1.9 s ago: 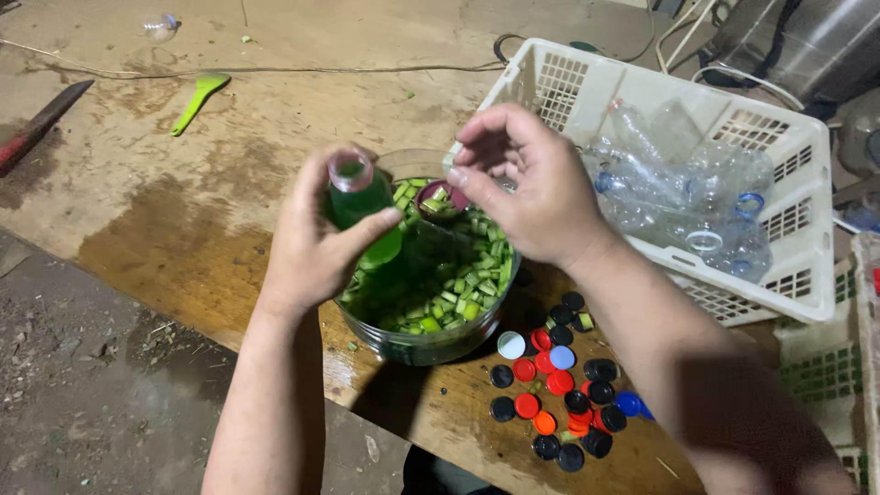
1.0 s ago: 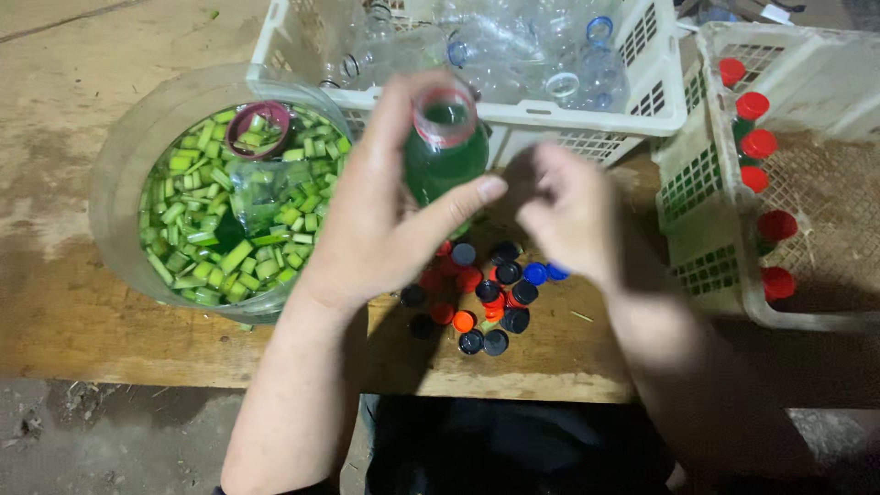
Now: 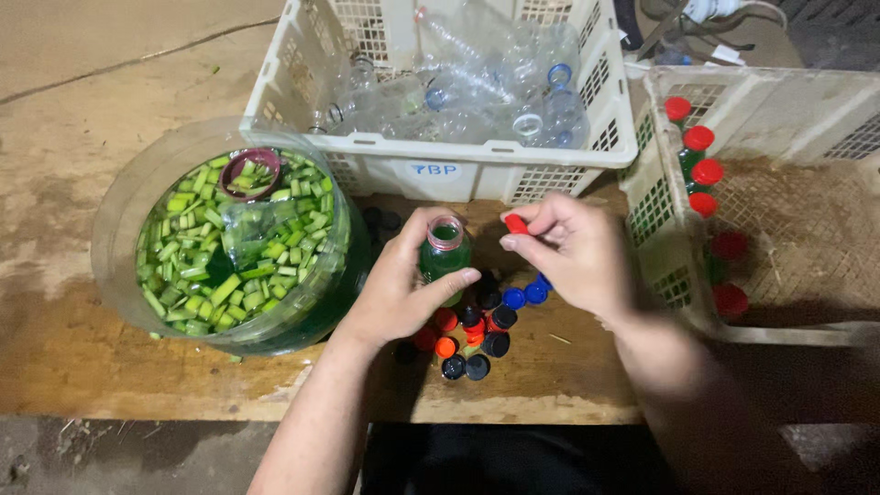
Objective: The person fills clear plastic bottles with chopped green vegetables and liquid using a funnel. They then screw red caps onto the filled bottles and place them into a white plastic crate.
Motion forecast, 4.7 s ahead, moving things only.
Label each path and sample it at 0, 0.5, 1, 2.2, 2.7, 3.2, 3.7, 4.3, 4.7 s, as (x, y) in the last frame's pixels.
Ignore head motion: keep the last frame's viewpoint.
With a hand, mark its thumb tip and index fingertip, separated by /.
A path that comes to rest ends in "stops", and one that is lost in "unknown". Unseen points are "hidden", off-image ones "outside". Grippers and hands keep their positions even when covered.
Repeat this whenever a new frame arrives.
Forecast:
plastic bottle of green liquid: (444, 257) (508, 258) (533, 273) (613, 266) (863, 172) outside (726, 121) (706, 136) (697, 133)
red bottle cap: (516, 224) (531, 231) (556, 254) (623, 248) outside outside (741, 99) (710, 118) (704, 117)
left hand: (476, 277)/(455, 223) (532, 283)/(532, 219) (546, 303)/(562, 236) (650, 291)/(636, 250) (826, 189)/outside (803, 110)/(854, 47) (705, 102)/(727, 81) (683, 132)/(705, 117) (694, 109)/(737, 81)
right hand: (507, 241)/(526, 233) (521, 260)/(508, 213) (570, 267)/(530, 243) (591, 259)/(635, 251) (823, 158)/(875, 146) outside (727, 113)/(740, 93) (698, 135)/(711, 101) (731, 115)/(751, 83)

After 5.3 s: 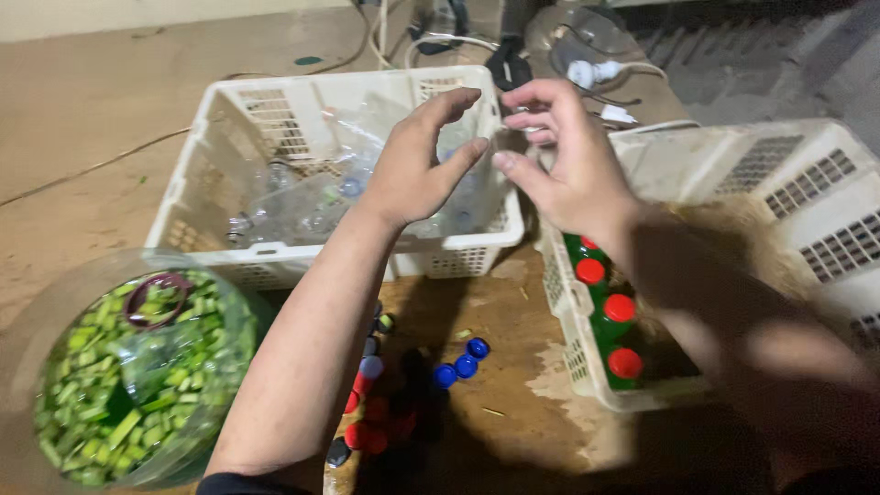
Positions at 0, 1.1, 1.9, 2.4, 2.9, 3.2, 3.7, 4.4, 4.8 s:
clear plastic bottle with red neck ring: hidden hidden hidden hidden hidden hidden (404, 193) (342, 123) (132, 149)
left hand: (481, 145)/(473, 93) (395, 226)/(378, 183) (388, 184)/(365, 150) (391, 239)/(378, 240) (390, 247)/(388, 243) (391, 246)/(394, 238) (403, 226)/(406, 195) (380, 149)/(342, 103) (208, 194)/(97, 114)
right hand: (502, 160)/(518, 96) (412, 217)/(414, 213) (407, 213)/(406, 209) (431, 234)/(418, 234) (428, 240)/(419, 230) (425, 246)/(419, 232) (402, 210)/(398, 182) (372, 138)/(365, 92) (273, 213)/(249, 170)

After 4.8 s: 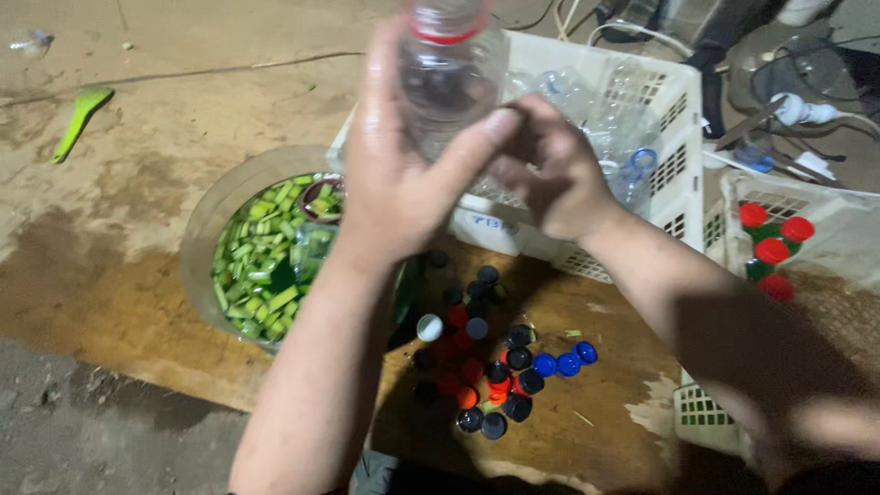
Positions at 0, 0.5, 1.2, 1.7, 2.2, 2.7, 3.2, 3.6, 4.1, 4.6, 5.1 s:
clear plastic bottle with red neck ring: (451, 76) (212, 183) (203, 194) (225, 196) (250, 210) (219, 209) (215, 211) (218, 211) (207, 212) (205, 210) (211, 212)
purple funnel: (325, 201) (326, 207) (333, 201) (328, 162) (284, 144) (202, 135) (226, 135) (226, 133) (210, 133) (217, 130) (249, 133)
clear plastic scoop cup: (314, 250) hidden hidden hidden hidden hidden (343, 275) (324, 258) (310, 231) (315, 228) (320, 226)
left hand: (500, 138)/(430, 34) (255, 192)/(202, 164) (240, 194)/(198, 175) (260, 201)/(212, 174) (283, 223)/(245, 174) (251, 213)/(203, 170) (248, 212)/(198, 173) (250, 212)/(203, 178) (240, 209)/(186, 173) (241, 208)/(186, 173) (249, 214)/(194, 175)
right hand: (496, 171)/(489, 123) (337, 221)/(300, 193) (336, 232)/(302, 181) (326, 195)/(319, 137) (279, 181)/(220, 111) (280, 223)/(277, 179) (355, 297)/(340, 265) (330, 276)/(315, 262) (314, 270)/(312, 194) (292, 277)/(325, 238) (317, 292)/(308, 274)

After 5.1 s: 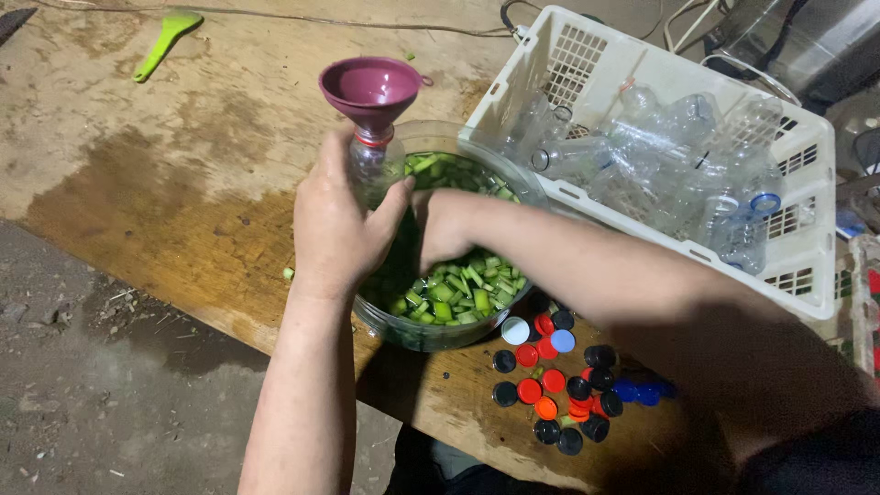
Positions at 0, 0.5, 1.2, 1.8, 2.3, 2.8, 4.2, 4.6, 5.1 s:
clear plastic bottle with red neck ring: (373, 175) (368, 172) (396, 199) (402, 205) (402, 204) stops
purple funnel: (371, 91) (349, 87) (398, 119) (417, 135) (407, 131) (409, 132) (407, 131) (397, 120) (404, 123)
clear plastic scoop cup: (458, 209) (473, 209) (508, 126) (480, 83) (466, 78) (450, 87) (458, 94) (507, 137) (507, 146)
left hand: (408, 184)/(368, 130) (406, 177)/(359, 125) (423, 209)/(385, 126) (423, 216)/(402, 135) (427, 218)/(403, 134) (426, 218)/(403, 134) (425, 218)/(401, 131) (424, 211)/(361, 111) (430, 211)/(390, 128)
right hand: (420, 274)/(404, 252) (477, 249)/(459, 174) (490, 150)/(519, 49) (460, 130)/(484, 21) (442, 126)/(460, 21) (430, 138)/(430, 27) (450, 135)/(438, 33) (494, 154)/(483, 75) (496, 168)/(480, 110)

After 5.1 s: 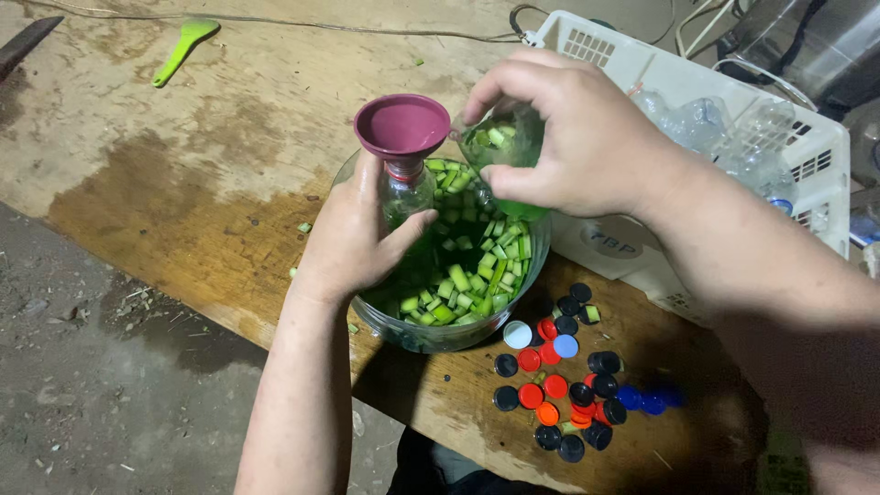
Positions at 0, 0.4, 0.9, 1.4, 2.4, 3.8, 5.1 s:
purple funnel: (403, 128) (400, 130) (403, 134) (402, 134) (406, 140) (400, 115) (397, 108)
clear plastic scoop cup: (505, 151) (489, 106) (457, 102) (453, 99) (449, 105) (473, 211) (463, 247)
right hand: (494, 172)/(477, 115) (485, 137)/(480, 61) (450, 142)/(438, 55) (457, 147)/(435, 60) (463, 143)/(432, 50) (458, 251)/(497, 152) (460, 285)/(484, 243)

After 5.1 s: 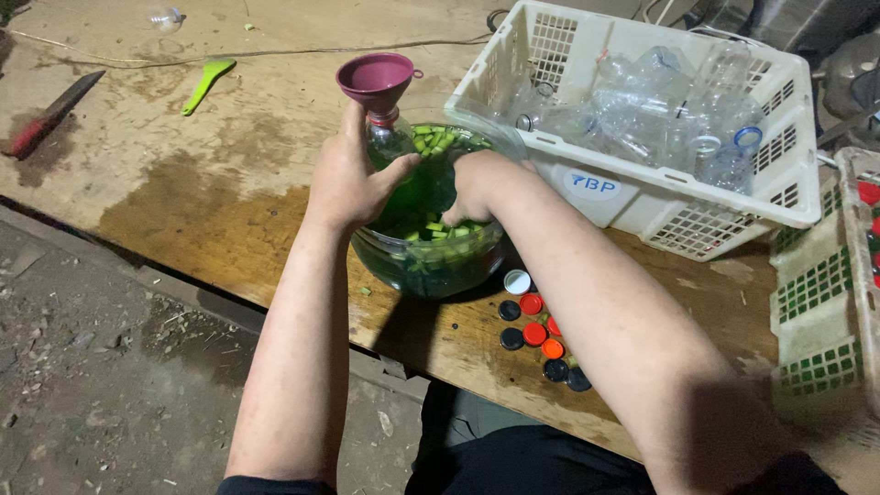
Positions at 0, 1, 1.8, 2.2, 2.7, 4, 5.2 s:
purple funnel: (375, 80) (375, 77) (397, 86) (395, 89) (399, 89) (399, 86) (393, 69)
clear plastic scoop cup: (447, 195) (461, 125) (436, 22) (430, 25) (431, 27) (476, 98) (467, 192)
left hand: (414, 160)/(378, 94) (415, 155)/(377, 90) (425, 166)/(395, 93) (423, 167)/(393, 94) (424, 169)/(393, 92) (423, 165)/(388, 92) (427, 168)/(396, 100)
right hand: (447, 226)/(466, 192) (439, 152)/(469, 88) (441, 77)/outside (439, 72)/outside (444, 71)/outside (455, 118)/(489, 66) (421, 101)/(422, 71)

